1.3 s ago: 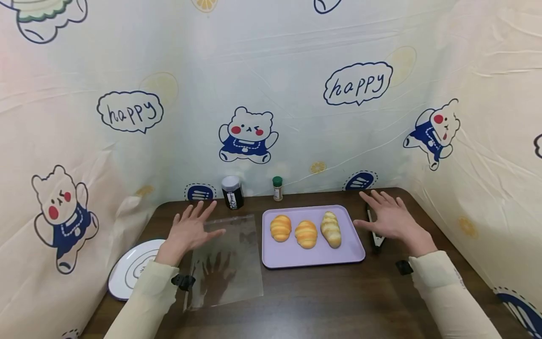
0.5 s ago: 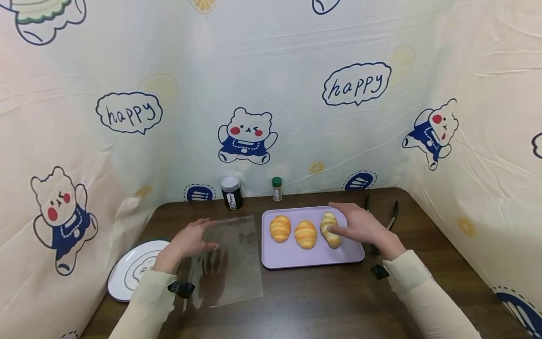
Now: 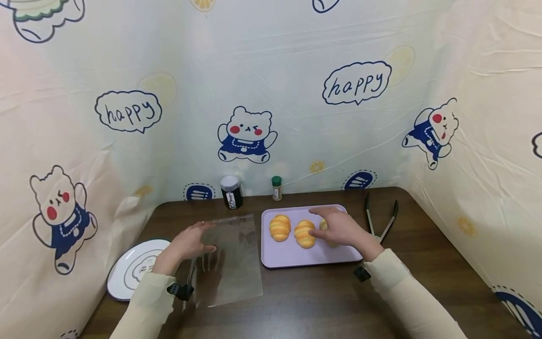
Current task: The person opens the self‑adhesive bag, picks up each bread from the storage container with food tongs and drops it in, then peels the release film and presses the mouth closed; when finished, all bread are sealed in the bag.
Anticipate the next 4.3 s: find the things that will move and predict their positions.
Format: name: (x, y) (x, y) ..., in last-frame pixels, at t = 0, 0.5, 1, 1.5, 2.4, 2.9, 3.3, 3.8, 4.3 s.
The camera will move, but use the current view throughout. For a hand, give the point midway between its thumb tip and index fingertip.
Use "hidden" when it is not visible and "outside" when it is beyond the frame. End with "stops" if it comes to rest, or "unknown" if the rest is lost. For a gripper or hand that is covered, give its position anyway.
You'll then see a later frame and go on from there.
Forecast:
left hand: (207, 238) (205, 242) (204, 246) (203, 250) (199, 254) (200, 256) (200, 257) (196, 250) (199, 242)
right hand: (302, 223) (279, 233) (259, 243) (250, 251) (245, 261) (244, 261) (246, 263) (247, 259) (255, 247)

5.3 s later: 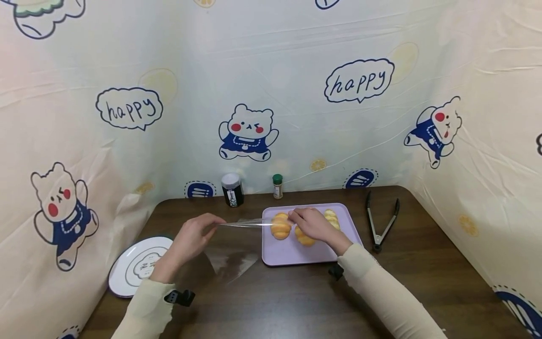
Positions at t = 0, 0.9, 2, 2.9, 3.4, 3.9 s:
clear plastic self-adhesive bag: (240, 240) (252, 244) (254, 253) (254, 251) (251, 252) (252, 247)
left hand: (213, 227) (229, 232) (257, 232) (262, 234) (258, 235) (250, 233)
right hand: (281, 218) (270, 230) (266, 231) (268, 230) (270, 230) (274, 230)

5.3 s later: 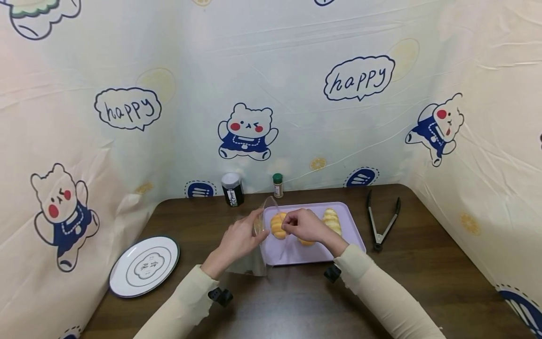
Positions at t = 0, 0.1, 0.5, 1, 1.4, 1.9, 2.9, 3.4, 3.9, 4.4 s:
left hand: (258, 221) (260, 219) (260, 216) (265, 232) (270, 224) (259, 228) (255, 232) (263, 236) stops
right hand: (276, 229) (276, 229) (277, 228) (275, 228) (274, 228) (277, 229) (278, 232) (279, 233) (282, 228) (311, 218)

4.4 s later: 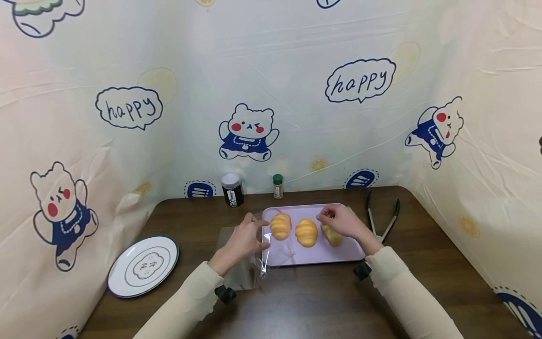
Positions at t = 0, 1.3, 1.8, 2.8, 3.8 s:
black-tipped metal food tongs: (382, 221) (381, 221) (380, 220) (382, 214) (370, 204)
right hand: (312, 219) (373, 219) (377, 220) (385, 224) (371, 211)

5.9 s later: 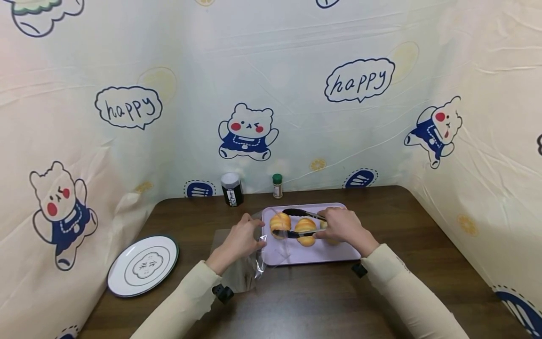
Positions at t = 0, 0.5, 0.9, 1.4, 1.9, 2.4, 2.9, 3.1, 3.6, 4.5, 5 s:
black-tipped metal food tongs: (311, 225) (311, 223) (320, 218) (323, 213) (317, 218) (312, 227) (311, 232) (310, 231) (309, 231) (306, 235) (304, 235)
small orange striped bread roll: (280, 225) (281, 224) (287, 216) (287, 207) (277, 215) (274, 228) (274, 235) (274, 235) (276, 235) (274, 238) (273, 239)
right hand: (309, 227) (311, 226) (320, 222) (328, 217) (323, 221) (320, 228) (319, 231) (317, 231) (316, 232) (311, 236) (309, 237)

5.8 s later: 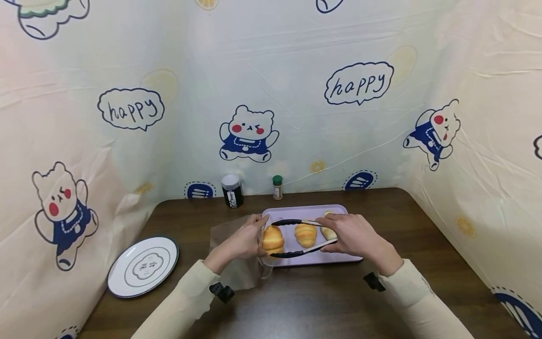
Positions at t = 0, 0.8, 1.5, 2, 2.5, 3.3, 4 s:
clear plastic self-adhesive bag: (241, 252) (244, 249) (240, 243) (237, 247) (237, 249) (234, 251) (234, 245)

